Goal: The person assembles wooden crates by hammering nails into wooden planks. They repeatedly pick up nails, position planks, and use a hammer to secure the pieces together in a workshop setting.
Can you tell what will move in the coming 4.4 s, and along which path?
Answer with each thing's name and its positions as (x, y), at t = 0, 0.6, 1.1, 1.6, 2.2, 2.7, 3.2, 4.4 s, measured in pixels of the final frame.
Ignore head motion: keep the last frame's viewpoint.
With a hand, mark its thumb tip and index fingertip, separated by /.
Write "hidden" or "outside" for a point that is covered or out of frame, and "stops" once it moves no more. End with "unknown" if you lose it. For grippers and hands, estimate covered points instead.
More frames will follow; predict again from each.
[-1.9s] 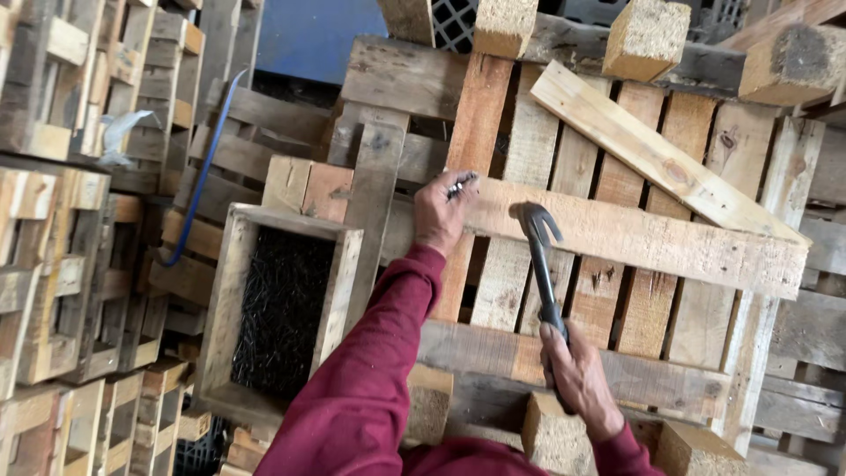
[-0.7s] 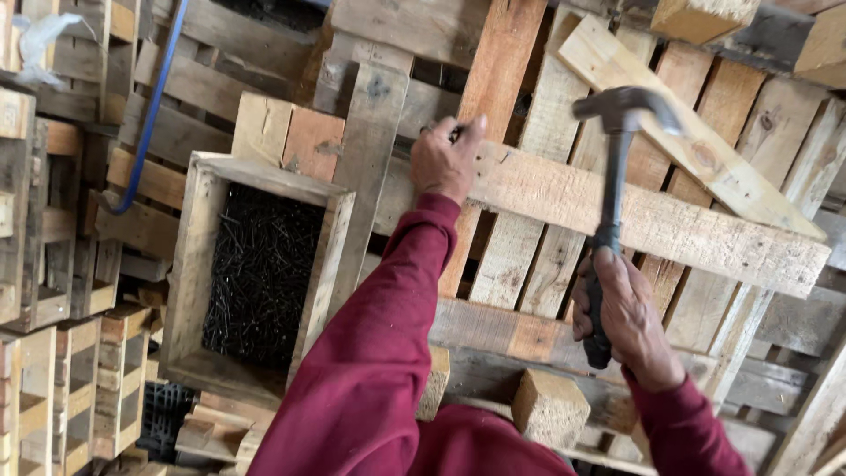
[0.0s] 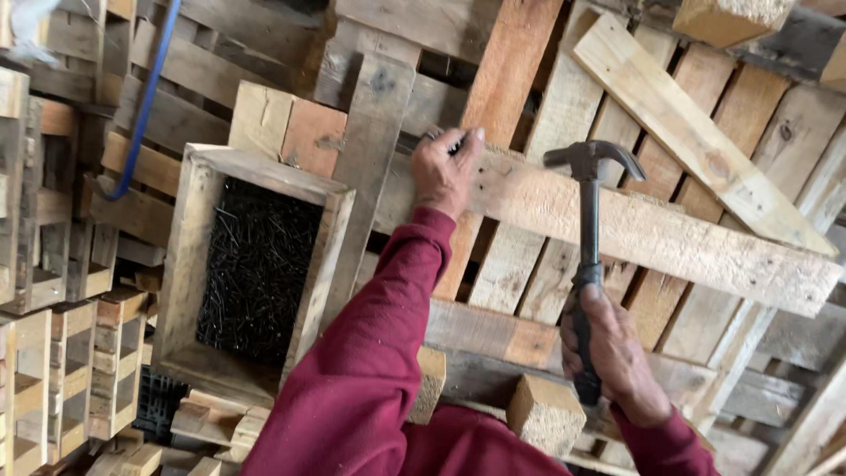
claw hammer with black grip: (590, 258) (559, 268) (547, 275) (536, 258) (550, 279) (690, 282) (796, 361) (610, 327)
handful of nails: (456, 145) (421, 137) (420, 132) (427, 202) (460, 179) (405, 186) (407, 204) (495, 280)
left hand: (481, 129)/(477, 134) (423, 120)/(423, 122) (425, 120)/(413, 111) (421, 175)/(417, 175) (475, 176)/(472, 169) (413, 168)/(417, 159) (414, 181)/(407, 185) (515, 259)/(506, 258)
right hand: (600, 286)/(573, 308) (558, 296)/(552, 315) (545, 299)/(541, 305) (529, 296)/(523, 297) (544, 329)/(538, 336) (611, 345)/(585, 330) (734, 353)/(677, 333) (600, 359)/(588, 362)

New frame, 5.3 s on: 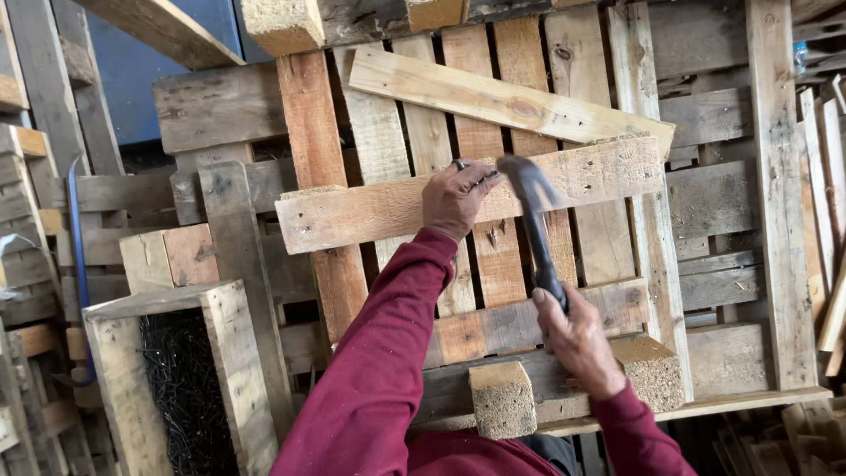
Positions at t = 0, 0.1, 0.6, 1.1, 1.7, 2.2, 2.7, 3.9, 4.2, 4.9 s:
claw hammer with black grip: (542, 258) (567, 244) (604, 224) (595, 231) (555, 258) (560, 262) (537, 265) (766, 222) (580, 218) (571, 266)
handful of nails: (484, 178) (479, 175) (421, 143) (428, 136) (438, 208) (429, 170) (442, 185) (386, 160) (375, 157) (443, 191)
left hand: (500, 176)/(493, 171) (494, 169)/(490, 162) (424, 128)/(427, 118) (432, 125)/(430, 122) (433, 167)/(439, 171) (451, 172)/(449, 171) (455, 177)/(453, 179) (387, 139)/(389, 141) (378, 137)/(392, 138) (462, 186)/(461, 180)
right hand: (547, 298)/(543, 302) (569, 295)/(558, 297) (612, 273)/(608, 282) (584, 279)/(579, 296) (550, 305)/(543, 320) (553, 307)/(544, 318) (536, 309)/(534, 319) (775, 292)/(701, 267) (574, 283)/(560, 293) (552, 313)/(551, 314)

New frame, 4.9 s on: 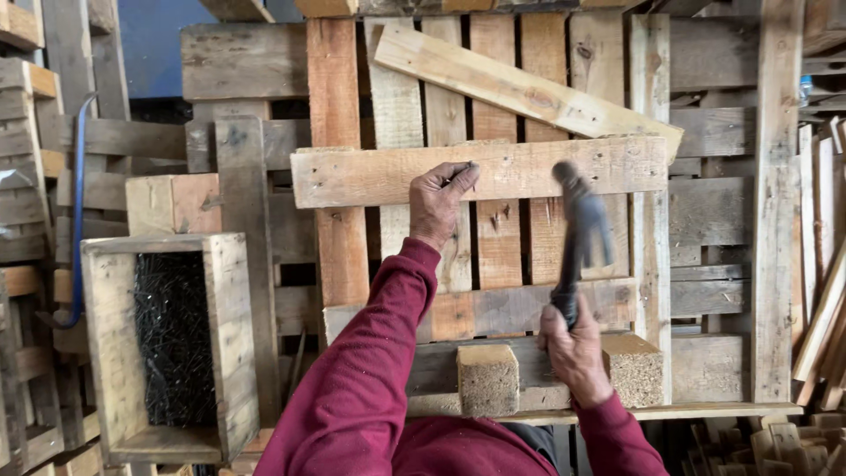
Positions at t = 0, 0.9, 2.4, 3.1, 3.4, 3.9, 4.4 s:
claw hammer with black grip: (571, 264) (753, 334) (561, 234) (589, 272) stops
handful of nails: (457, 175) (420, 129) (423, 264) hidden hidden hidden hidden
wooden plank with grey and orange bands: (478, 312) (478, 312) (478, 312) (470, 320) (487, 351) (496, 375) (493, 395)
left hand: (477, 171)/(476, 166) (424, 110)/(433, 111) (437, 264)/(425, 240) (418, 314)/(412, 308) (406, 360)/(399, 365) (460, 402)/(430, 340) (464, 421)/(451, 349)
right hand: (550, 303)/(548, 307) (601, 310)/(584, 291) (553, 267)/(547, 261) (619, 294)/(627, 302) (645, 338)/(644, 324) (645, 353)/(644, 339) (656, 383)/(653, 368)

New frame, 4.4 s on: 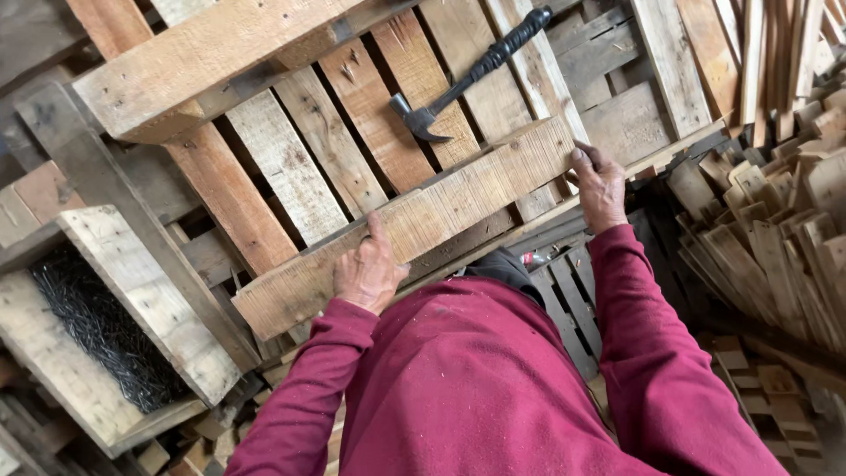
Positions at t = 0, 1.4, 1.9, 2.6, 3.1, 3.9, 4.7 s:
claw hammer with black grip: (469, 77) (469, 77) (469, 77) (457, 86) (641, 155) (556, 319) (538, 309)
handful of nails: hidden hidden hidden (438, 169) (455, 181) hidden (531, 146)
left hand: (410, 268)/(364, 208) (396, 282)/(356, 225) (358, 225)/(363, 229) (419, 150)/(425, 127) (447, 155)/(461, 161) (551, 141)/(553, 137) (543, 150)/(532, 143)
right hand: (575, 148)/(571, 139) (562, 173)/(556, 160) (573, 137)/(567, 124) (499, 79)/(508, 60) (621, 188)/(619, 203) (542, 328)/(537, 345) (527, 325)/(512, 336)

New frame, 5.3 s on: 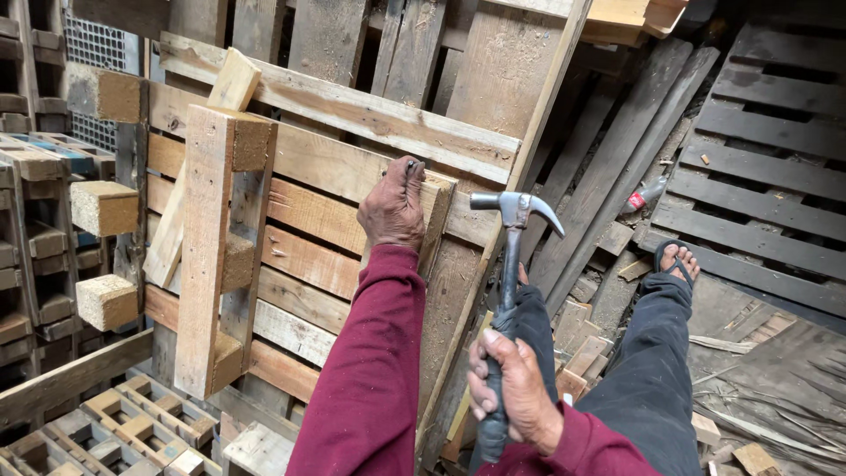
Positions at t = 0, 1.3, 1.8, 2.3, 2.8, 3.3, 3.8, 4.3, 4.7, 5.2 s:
claw hammer with black grip: (506, 311) (555, 244) (551, 186) (563, 184) (570, 217) (562, 166) (515, 91) (549, 104) (516, 201) (504, 201)
handful of nails: (411, 169) (416, 186) (438, 169) (438, 169) (384, 195) (366, 204) (349, 212) (340, 221) (337, 218) (369, 226)
left hand: (419, 164)/(413, 161) (425, 174)/(421, 170) (447, 162)/(440, 153) (448, 167)/(441, 153) (393, 176)/(381, 168) (370, 193)/(366, 202) (349, 200)/(337, 209) (327, 214)/(348, 213) (333, 206)/(341, 210) (345, 219)/(340, 202)
right hand: (490, 331)/(486, 366) (558, 302)/(573, 307) (558, 265)/(564, 265) (554, 273)/(553, 270) (586, 263)/(598, 281) (603, 234)/(610, 253) (588, 186)/(588, 192) (586, 183)/(578, 188) (530, 212)/(552, 231) (516, 227)/(542, 241)

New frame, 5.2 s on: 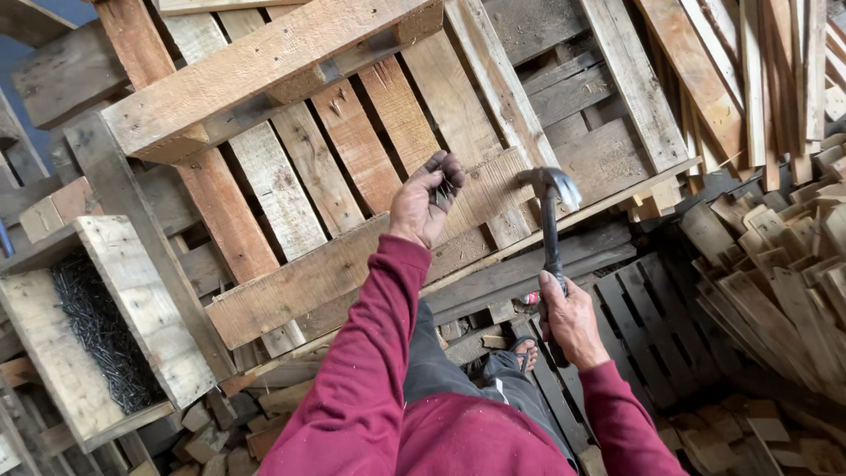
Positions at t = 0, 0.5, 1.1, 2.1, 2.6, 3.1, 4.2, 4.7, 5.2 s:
claw hammer with black grip: (553, 258) (544, 272) (645, 229) (798, 209) (692, 205) (630, 203) (395, 260) (369, 240) (354, 229)
handful of nails: (446, 189) (461, 175) (491, 168) (433, 143) (436, 141) (428, 134) (262, 291) (245, 303) (212, 289)
left hand: (435, 168)/(443, 154) (479, 168)/(474, 172) (502, 180)/(494, 163) (435, 141)/(435, 139) (435, 138)/(436, 130) (417, 126)/(429, 132) (241, 276)/(250, 266) (216, 301)/(227, 293) (202, 278)/(205, 277)
right hand: (542, 278)/(542, 298) (536, 298)/(532, 313) (598, 287)/(581, 293) (788, 257)/(741, 255) (838, 243)/(768, 244) (596, 259)/(591, 260) (415, 289)/(429, 288) (389, 262)/(402, 253) (378, 252)/(391, 244)

